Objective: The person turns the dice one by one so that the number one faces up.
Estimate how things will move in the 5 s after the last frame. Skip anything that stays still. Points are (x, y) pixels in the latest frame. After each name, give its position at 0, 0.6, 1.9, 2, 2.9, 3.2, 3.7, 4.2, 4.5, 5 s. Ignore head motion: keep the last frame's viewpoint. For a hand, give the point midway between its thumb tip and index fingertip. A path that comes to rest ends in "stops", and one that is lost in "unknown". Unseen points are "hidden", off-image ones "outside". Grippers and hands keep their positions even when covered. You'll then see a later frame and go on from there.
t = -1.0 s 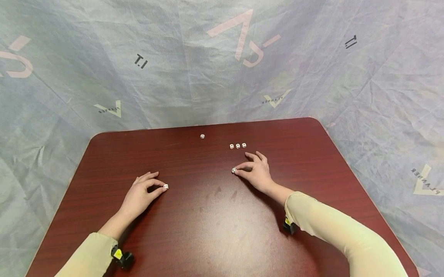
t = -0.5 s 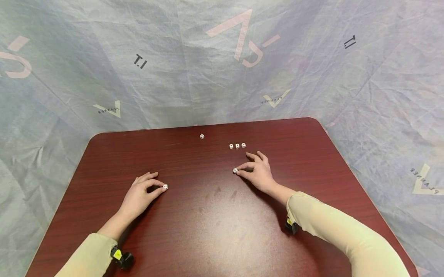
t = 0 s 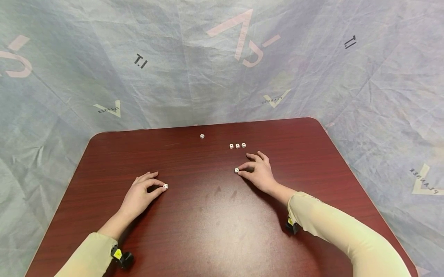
small white die: (237, 170) (236, 170) (236, 170) (236, 170) (235, 158) (237, 154) (234, 167) stops
right hand: (239, 172) (240, 170) (238, 172) (238, 172) (237, 160) (239, 156) (236, 169) (236, 172) stops

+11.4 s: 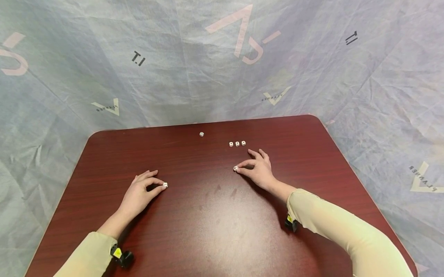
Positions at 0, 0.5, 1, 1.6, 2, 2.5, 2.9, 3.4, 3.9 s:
small white die: (236, 168) (236, 168) (237, 168) (237, 168) (237, 168) (237, 168) (241, 162) (254, 145) (254, 137)
right hand: (238, 169) (239, 170) (240, 169) (239, 170) (239, 170) (239, 170) (243, 165) (256, 147) (256, 140)

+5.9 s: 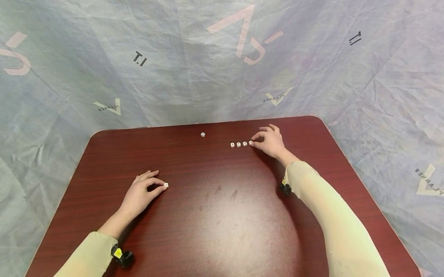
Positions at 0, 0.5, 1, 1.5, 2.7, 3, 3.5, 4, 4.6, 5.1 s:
right hand: (253, 142) (256, 140) (250, 143) (231, 148) (205, 135) (203, 133) (203, 133) (203, 133) (203, 134) (206, 127)

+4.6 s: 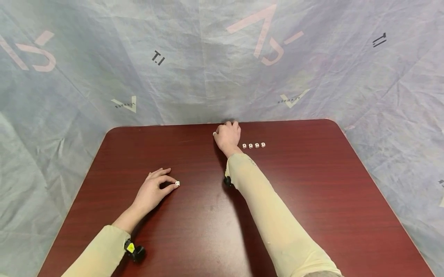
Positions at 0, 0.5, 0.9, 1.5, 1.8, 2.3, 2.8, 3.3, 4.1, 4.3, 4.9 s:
small white die: (215, 134) (219, 127) (238, 136) (253, 162) (253, 171) (252, 174) (252, 174) (252, 174) (251, 172) (250, 171) (248, 170)
right hand: (216, 134) (220, 127) (238, 137) (254, 163) (255, 171) (254, 175) (255, 174) (254, 175) (253, 174) (252, 172) (250, 171)

